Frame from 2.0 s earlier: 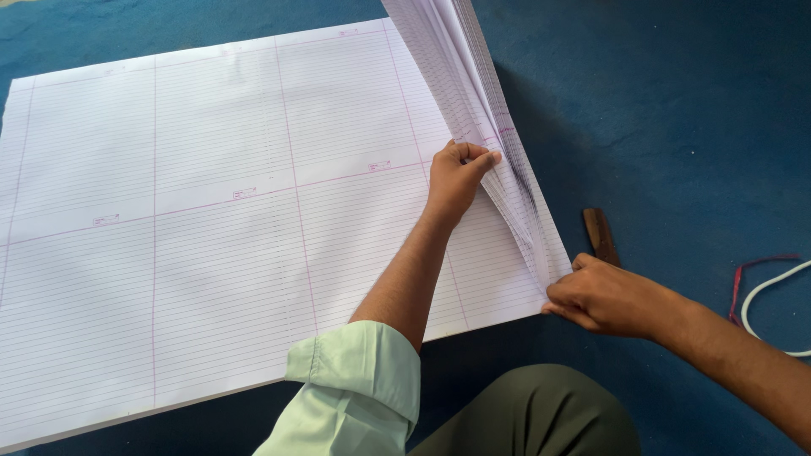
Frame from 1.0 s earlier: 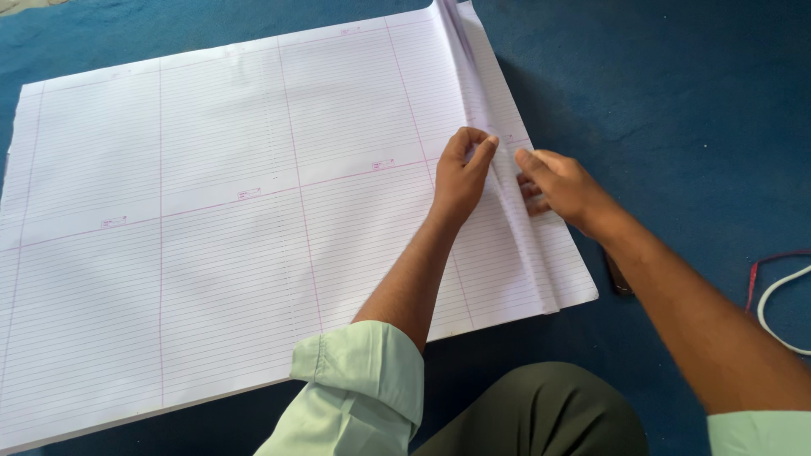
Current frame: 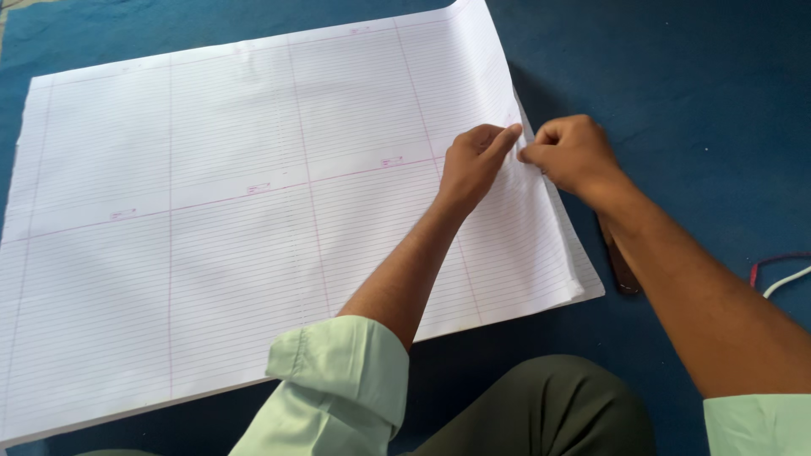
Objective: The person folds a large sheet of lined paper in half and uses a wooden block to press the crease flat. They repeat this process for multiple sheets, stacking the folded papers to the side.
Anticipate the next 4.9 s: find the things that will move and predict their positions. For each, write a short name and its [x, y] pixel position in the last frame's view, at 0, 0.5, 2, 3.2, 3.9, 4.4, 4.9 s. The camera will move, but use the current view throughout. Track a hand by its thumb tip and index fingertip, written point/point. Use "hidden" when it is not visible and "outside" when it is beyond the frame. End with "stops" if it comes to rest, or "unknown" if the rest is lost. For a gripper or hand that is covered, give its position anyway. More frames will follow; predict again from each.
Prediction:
large lined paper sheets (one bunch): [308, 184] [302, 186] [237, 205] [217, 213] [218, 211] [226, 210] [209, 208]
left hand: [518, 128]/[508, 139] [418, 144]/[418, 156] [125, 227]/[115, 230] [88, 238]/[79, 245] [81, 239]/[77, 242] [129, 220]/[137, 213] [304, 239]/[267, 203]
right hand: [521, 152]/[536, 165] [413, 163]/[434, 177] [304, 215]/[332, 144] [302, 169]/[320, 129] [311, 179]/[320, 133] [306, 183]/[319, 138] [303, 186]/[318, 144]

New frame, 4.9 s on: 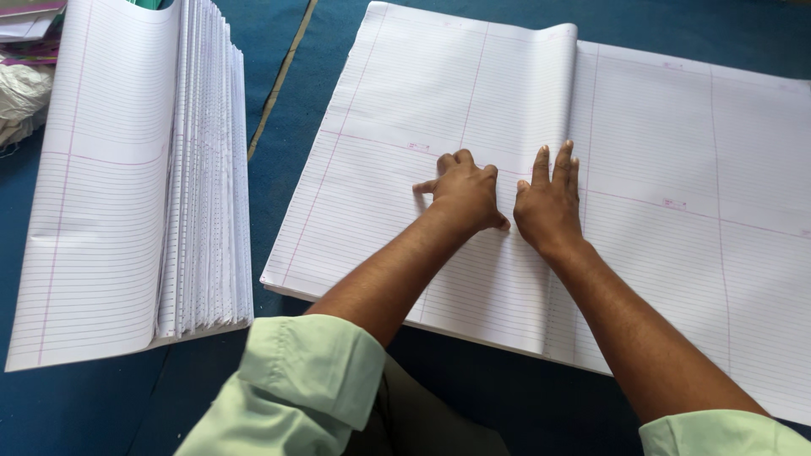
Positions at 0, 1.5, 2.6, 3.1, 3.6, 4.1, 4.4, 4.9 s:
large lined paper sheets (one bunch): [431, 165] [425, 162] [417, 156] [418, 157] [422, 158] stops
dark brown wooden block: hidden outside outside outside [755, 232] [565, 215] [562, 219] [572, 161]
left hand: [507, 229]/[482, 182] [489, 228]/[488, 157] [464, 224]/[484, 159] [467, 224]/[487, 158] [473, 224]/[492, 159] [483, 229]/[495, 158] [487, 228]/[495, 159] [488, 232]/[496, 167]
right hand: [520, 181]/[550, 149] [620, 200]/[636, 179] outside outside [723, 230]/[718, 213] [544, 223]/[533, 193] [544, 232]/[533, 199] [560, 173]/[550, 145]

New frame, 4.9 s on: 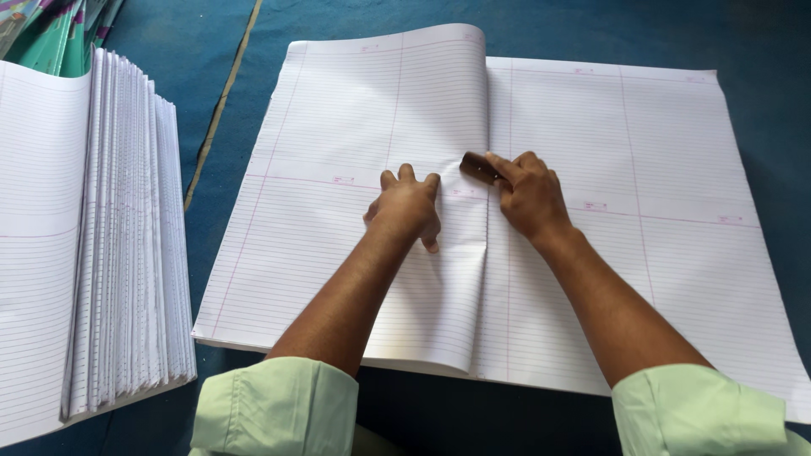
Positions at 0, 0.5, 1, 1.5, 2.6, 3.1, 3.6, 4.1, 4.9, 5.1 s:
dark brown wooden block: [494, 176] [493, 125] [500, 80] [503, 61] [494, 141] [489, 211] [490, 285] [493, 337] [544, 267] [611, 236]
left hand: [435, 251]/[438, 185] [436, 257]/[440, 187] [434, 265]/[440, 190] [432, 267]/[439, 192] [435, 256]/[423, 205] [431, 249]/[420, 199] [433, 243]/[418, 190] [431, 241]/[417, 190] [431, 238]/[414, 183] [431, 238]/[414, 184]
right hand: [501, 183]/[488, 157] [497, 136]/[494, 111] [500, 90]/[506, 67] [507, 70]/[519, 52] [494, 149]/[486, 128] [491, 215]/[473, 190] [487, 281]/[463, 261] [494, 329]/[466, 314] [533, 258]/[520, 233] [595, 220]/[596, 191]

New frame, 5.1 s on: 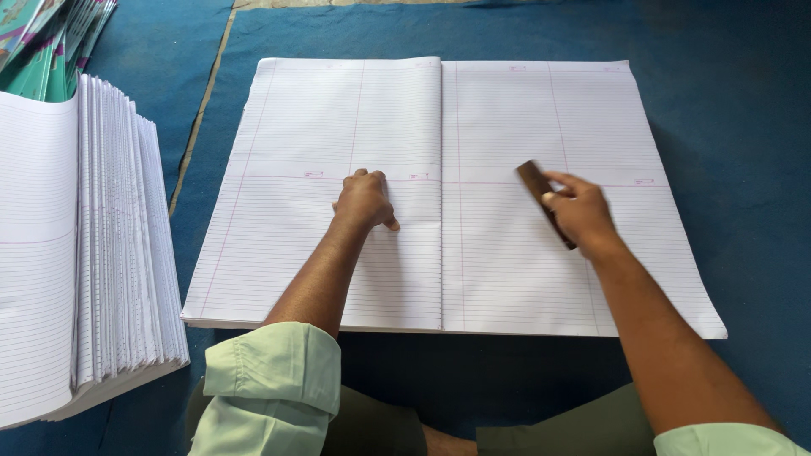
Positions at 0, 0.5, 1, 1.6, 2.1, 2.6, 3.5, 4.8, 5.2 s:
large lined paper sheets (one bunch): [335, 184] [337, 184] [338, 185] [341, 183] [378, 182] [426, 182] [402, 183] [393, 180] [391, 179]
dark brown wooden block: [547, 204] [595, 208] [601, 214] stops
left hand: [401, 227]/[382, 181] [403, 228]/[387, 187] [405, 231]/[389, 196] [409, 232]/[389, 199] [344, 189]/[338, 180] [322, 187]/[311, 187] [336, 196]/[327, 189] [358, 197]/[336, 186] [354, 198]/[336, 189]
right hand: [543, 197]/[542, 173] [594, 208]/[593, 196] [466, 196]/[476, 190] [436, 173]/[439, 195] [477, 167]/[478, 186] [530, 168]/[532, 189] [458, 184]/[451, 159] [415, 176]/[425, 155] [415, 184]/[426, 153]

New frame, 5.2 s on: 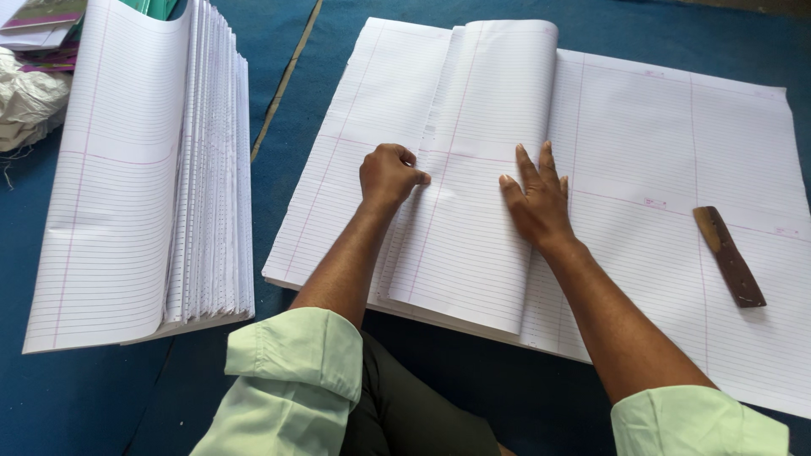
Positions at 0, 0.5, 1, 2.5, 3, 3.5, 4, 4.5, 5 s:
large lined paper sheets (one bunch): [475, 167] [474, 169] [472, 168] [471, 165] [467, 166] [459, 163] [460, 162] [466, 165] [467, 168]
dark brown wooden block: [729, 256] [729, 256] [729, 256] [729, 256] [729, 256] [713, 256] [710, 250] [593, 212] [541, 208]
left hand: [430, 179]/[412, 166] [419, 175]/[413, 165] [422, 164]/[413, 166] [481, 215]/[449, 158] [477, 215]/[459, 150] [471, 210]/[453, 148] [470, 211]/[452, 149] [475, 213]/[456, 149] [477, 216]/[457, 152]
right hand: [504, 179]/[519, 147] [490, 177]/[507, 151] [484, 181]/[505, 153] [479, 182]/[499, 155] [580, 191]/[594, 163] [673, 243]/[717, 225] [682, 256]/[697, 247] [576, 217]/[574, 211] [528, 221]/[518, 193]

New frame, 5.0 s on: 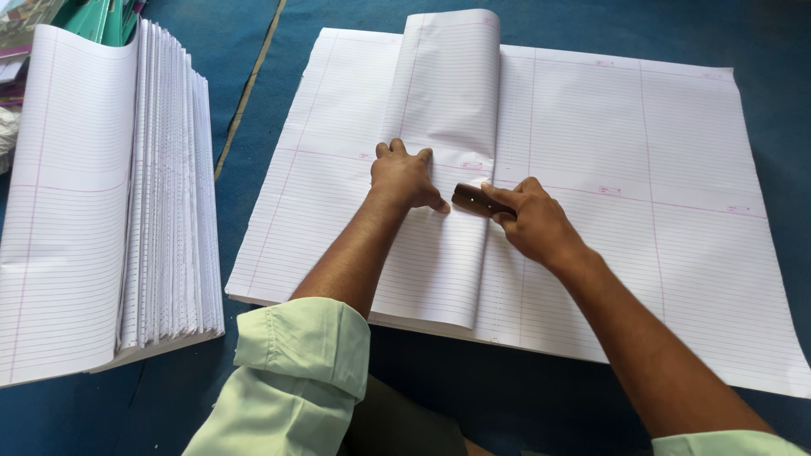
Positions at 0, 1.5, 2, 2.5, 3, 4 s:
large lined paper sheets (one bunch): [435, 168] [441, 179] [440, 186] [442, 183] [440, 183] [436, 178]
dark brown wooden block: [492, 205] [502, 93] [505, 63] [511, 41] [509, 55] [494, 139]
left hand: [448, 216]/[425, 154] [450, 232]/[428, 161] [450, 237]/[428, 167] [451, 240]/[429, 171] [450, 239]/[429, 170] [426, 227]/[413, 160]
right hand: [496, 217]/[484, 190] [504, 113]/[503, 84] [509, 84]/[515, 57] [515, 68]/[528, 41] [515, 81]/[520, 52] [491, 156]/[485, 131]

